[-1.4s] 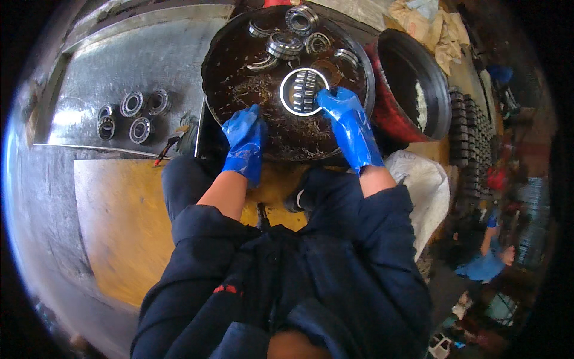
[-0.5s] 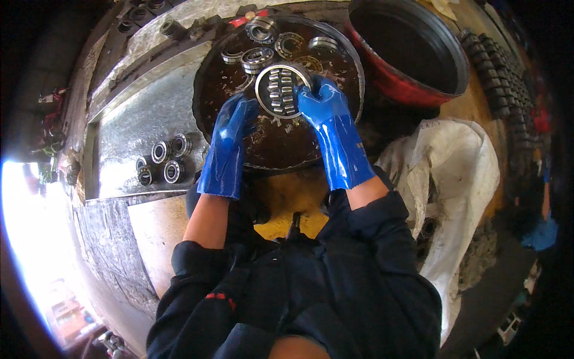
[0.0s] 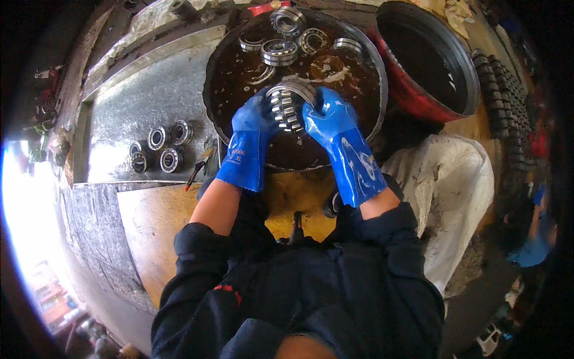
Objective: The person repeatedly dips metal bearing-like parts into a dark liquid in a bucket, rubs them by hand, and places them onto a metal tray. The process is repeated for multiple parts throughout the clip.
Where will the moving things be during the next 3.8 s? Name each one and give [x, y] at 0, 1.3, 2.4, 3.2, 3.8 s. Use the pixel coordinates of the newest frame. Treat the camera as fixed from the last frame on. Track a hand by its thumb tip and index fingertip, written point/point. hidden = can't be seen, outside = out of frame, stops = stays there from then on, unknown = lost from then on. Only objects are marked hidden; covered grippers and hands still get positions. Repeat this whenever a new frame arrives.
steel roller bearing: [290, 106] [277, 92] [280, 107] [268, 106] [266, 107]
left hand: [279, 110]/[276, 90] [273, 96]/[269, 91] [273, 109]/[280, 106] [251, 88]/[269, 86] [254, 91]/[272, 86]
right hand: [307, 106]/[320, 92] [302, 93]/[303, 89] [298, 103]/[308, 107] [300, 88]/[294, 103] [285, 96]/[285, 106]

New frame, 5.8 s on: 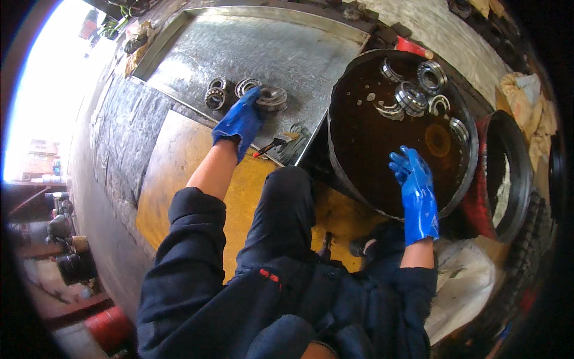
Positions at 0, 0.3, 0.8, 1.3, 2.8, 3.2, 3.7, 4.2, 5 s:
steel roller bearing: [270, 99] [253, 113] [244, 110] [234, 106] stops
left hand: [265, 109]/[265, 94] [256, 109]/[258, 103] [269, 87]/[273, 68] [388, 104]/[389, 101] [355, 82]/[369, 79] [355, 78]/[369, 74] [359, 81]/[374, 79] [361, 81]/[375, 78] [369, 80]/[381, 79]
right hand: [411, 150]/[402, 149] [421, 165]/[412, 163] [383, 161]/[386, 159] [425, 158]/[439, 138] [382, 169]/[388, 169] [378, 175]/[382, 170] [381, 182]/[391, 176] [384, 175]/[393, 172] [388, 182]/[397, 174]

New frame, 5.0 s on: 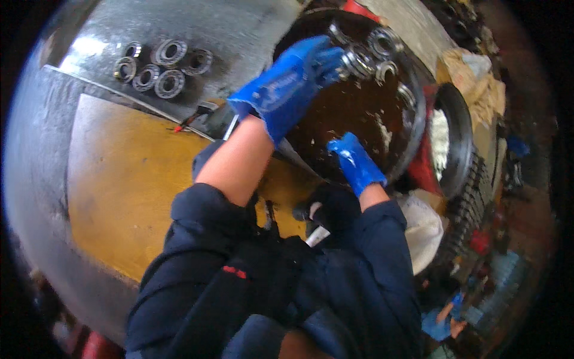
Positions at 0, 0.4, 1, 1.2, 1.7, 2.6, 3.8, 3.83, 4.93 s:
left hand: [320, 39]/[332, 39] [325, 42]/[336, 40] [307, 42]/[319, 43] [305, 36]/[319, 36] [300, 34]/[314, 34] [305, 33]/[320, 36] [297, 35]/[312, 36] [298, 36]/[312, 36] [305, 40]/[317, 36]
right hand: [326, 145]/[334, 135] [336, 147]/[347, 140] [329, 143]/[334, 139] [335, 150]/[336, 142] [329, 146]/[333, 141] [329, 147]/[334, 142] [316, 144]/[317, 143] [318, 146]/[318, 144] [318, 155]/[323, 151]

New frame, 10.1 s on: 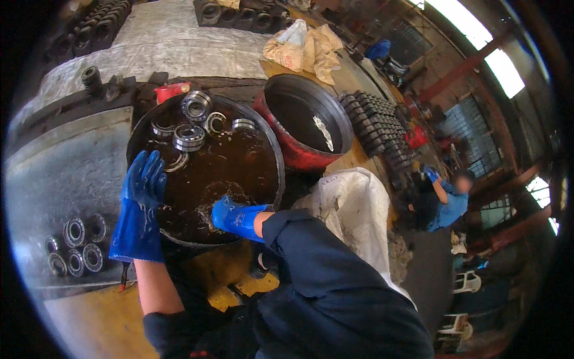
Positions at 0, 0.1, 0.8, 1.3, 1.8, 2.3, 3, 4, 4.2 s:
left hand: [136, 165]/[144, 152] [135, 165]/[142, 152] [132, 165]/[139, 152] [135, 162]/[146, 148] [134, 165]/[143, 150] [197, 198]/[186, 187] [192, 212]/[185, 202] stops
right hand: [227, 228]/[222, 221] [225, 228]/[220, 220] [219, 231]/[220, 226] [223, 220]/[226, 211] [225, 218]/[225, 211] [214, 214]/[217, 207] [211, 204]/[212, 201] [214, 200]/[217, 197] [214, 200]/[218, 198]

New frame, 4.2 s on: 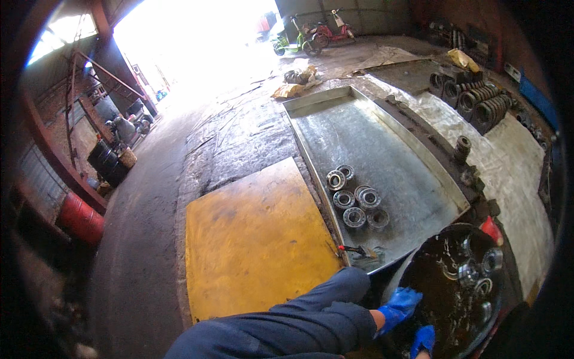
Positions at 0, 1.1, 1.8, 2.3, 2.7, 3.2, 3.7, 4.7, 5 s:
right hand: [419, 320]/[421, 322] [413, 324]/[416, 325] [409, 330]/[412, 331] [407, 328]/[409, 326] [408, 321]/[413, 322] [408, 320]/[411, 321] [409, 318]/[411, 320] [413, 321]/[417, 321] [422, 317]/[424, 320]

